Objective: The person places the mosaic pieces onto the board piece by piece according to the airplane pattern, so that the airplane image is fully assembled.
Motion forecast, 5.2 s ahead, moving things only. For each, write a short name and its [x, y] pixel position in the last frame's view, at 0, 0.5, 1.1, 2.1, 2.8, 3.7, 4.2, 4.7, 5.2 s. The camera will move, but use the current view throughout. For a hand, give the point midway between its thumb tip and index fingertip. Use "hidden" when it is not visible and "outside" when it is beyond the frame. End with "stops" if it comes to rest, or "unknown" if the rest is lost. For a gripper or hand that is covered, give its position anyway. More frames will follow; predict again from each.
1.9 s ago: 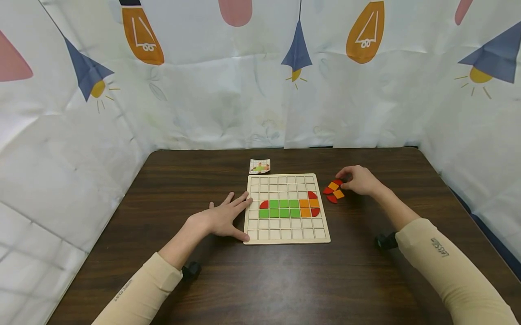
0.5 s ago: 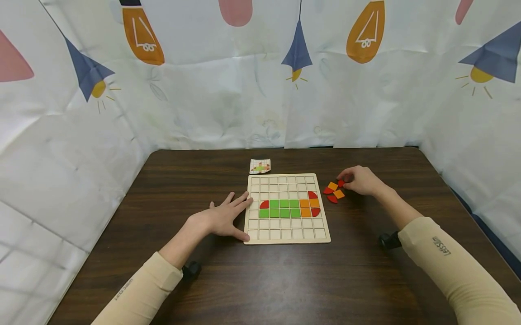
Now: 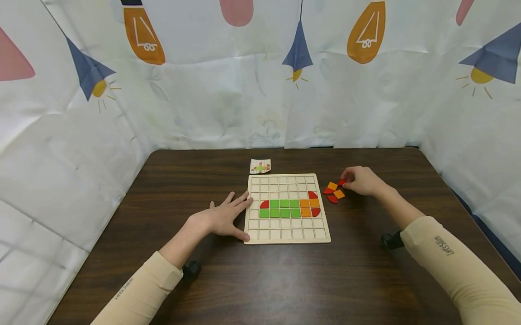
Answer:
red quarter-circle tile: [342, 182] [336, 181] [320, 186] [296, 198] [277, 205] [258, 211] [255, 213] stops
right hand: [336, 184] [330, 183] [314, 187] [290, 199] [270, 208] [251, 214] [248, 216] [247, 217] [256, 215]

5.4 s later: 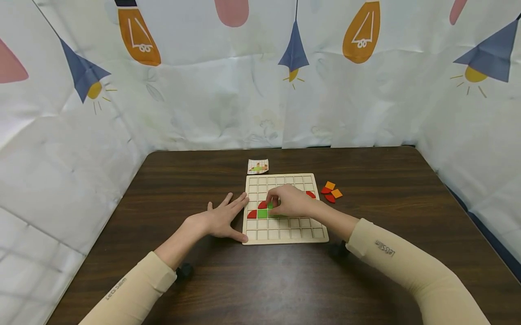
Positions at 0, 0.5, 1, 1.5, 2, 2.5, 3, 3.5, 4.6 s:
orange square tile: [330, 185] [330, 185] [330, 185] [330, 185] [329, 185] [328, 183] [327, 183] [319, 181] [296, 189]
right hand: [260, 212] [278, 200] [297, 188] [315, 181] [326, 183] [324, 184] [324, 184] [316, 183] [289, 192]

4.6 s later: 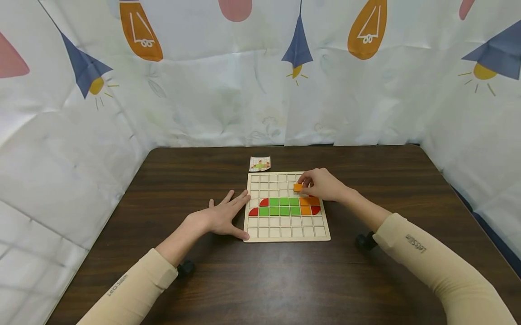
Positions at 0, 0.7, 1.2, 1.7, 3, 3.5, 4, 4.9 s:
orange square tile: [298, 187] [285, 191] stops
right hand: [292, 190] [279, 194] [276, 194] [283, 192] [320, 183] [322, 187] [322, 188] [324, 182]

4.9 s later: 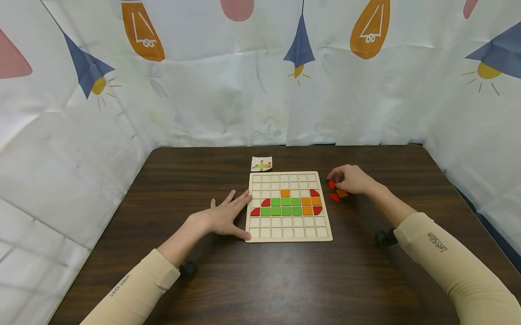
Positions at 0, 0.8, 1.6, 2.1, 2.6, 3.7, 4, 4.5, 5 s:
red quarter-circle tile: [332, 184] [330, 183] [318, 179] [308, 179] [298, 180] [285, 185] stops
right hand: [326, 182] [326, 184] [313, 181] [302, 180] [292, 182] [278, 187] [282, 186] [294, 187] [311, 187]

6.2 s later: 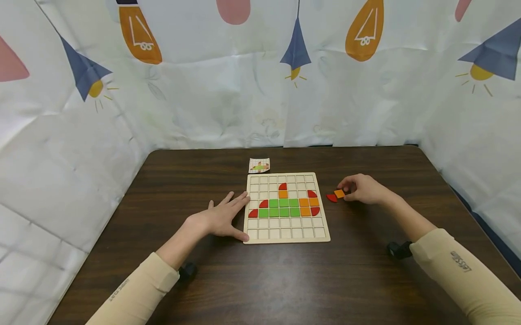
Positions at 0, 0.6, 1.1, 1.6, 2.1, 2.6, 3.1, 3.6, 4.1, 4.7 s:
orange square tile: [339, 193] [341, 191] [336, 190] [323, 196] [313, 199] [303, 202] [295, 207] [290, 214] [288, 219] [286, 221]
right hand: [335, 195] [338, 192] [334, 191] [319, 198] [309, 201] [299, 206] [290, 210] [286, 217] [285, 223] [282, 225]

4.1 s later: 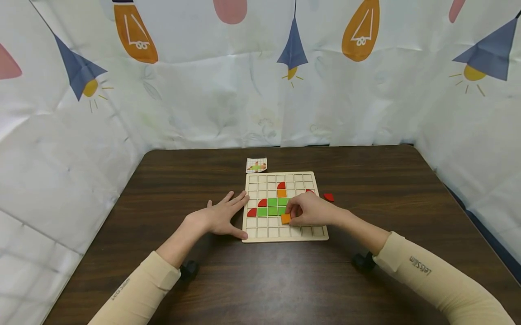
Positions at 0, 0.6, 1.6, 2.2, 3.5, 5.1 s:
red quarter-circle tile: [329, 197] [329, 197] hidden hidden [329, 197] [317, 202]
right hand: [282, 222] [280, 225] [299, 210] [319, 198] [326, 201] [314, 206]

